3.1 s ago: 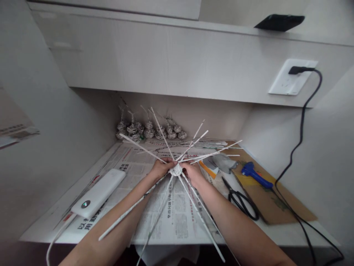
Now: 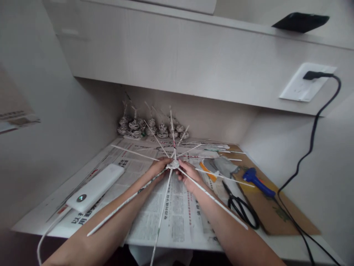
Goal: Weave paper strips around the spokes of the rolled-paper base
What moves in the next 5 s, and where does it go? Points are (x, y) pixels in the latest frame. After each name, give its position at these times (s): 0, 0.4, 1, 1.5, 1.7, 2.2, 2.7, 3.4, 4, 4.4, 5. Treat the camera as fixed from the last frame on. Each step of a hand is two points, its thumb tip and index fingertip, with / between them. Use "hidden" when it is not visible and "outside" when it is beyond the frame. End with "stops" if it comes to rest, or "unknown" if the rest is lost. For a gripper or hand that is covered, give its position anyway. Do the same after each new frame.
woven rolled-paper base with spokes: (174, 164) (175, 168) (177, 169) (177, 169) (179, 169) (182, 168) (179, 172) stops
left hand: (175, 160)/(173, 162) (177, 161)/(175, 164) (179, 162)/(175, 163) (180, 161)/(175, 164) (179, 162)/(176, 162) (177, 161)/(178, 162) (180, 165)/(178, 163) (181, 163)/(178, 162) (179, 166)/(178, 164) (178, 161)/(177, 162) (180, 163)/(177, 163)

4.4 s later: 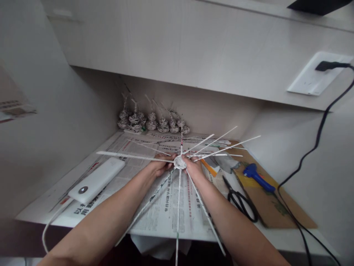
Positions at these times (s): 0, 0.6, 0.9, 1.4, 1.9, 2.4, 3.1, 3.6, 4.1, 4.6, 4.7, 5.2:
woven rolled-paper base with spokes: (180, 162) (180, 164) (181, 163) (177, 168) (178, 167) (178, 168) (176, 165) (176, 167) (177, 166) (174, 167) (174, 167) (177, 168)
right hand: (181, 154)/(182, 159) (181, 154)/(183, 160) (183, 153)/(183, 157) (177, 158)/(178, 160) (180, 157)/(180, 160) (179, 158)/(180, 161) (177, 158)/(180, 160) (178, 160)/(179, 161) (179, 157)/(181, 159) (175, 161)/(174, 157) (175, 161)/(175, 154) (179, 158)/(180, 161)

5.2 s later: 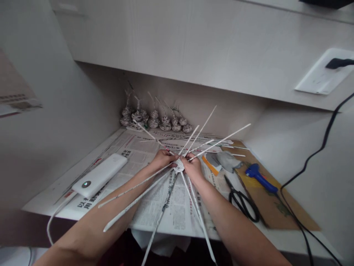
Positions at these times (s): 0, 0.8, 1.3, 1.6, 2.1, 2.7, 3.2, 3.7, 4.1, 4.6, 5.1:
woven rolled-paper base with spokes: (179, 166) (179, 165) (179, 166) (176, 160) (177, 159) (179, 153) (180, 159) stops
left hand: (183, 158)/(180, 158) (183, 158)/(181, 158) (183, 160)/(179, 158) (178, 154)/(175, 153) (177, 154)/(174, 152) (177, 150)/(174, 149) (180, 154)/(177, 152) unknown

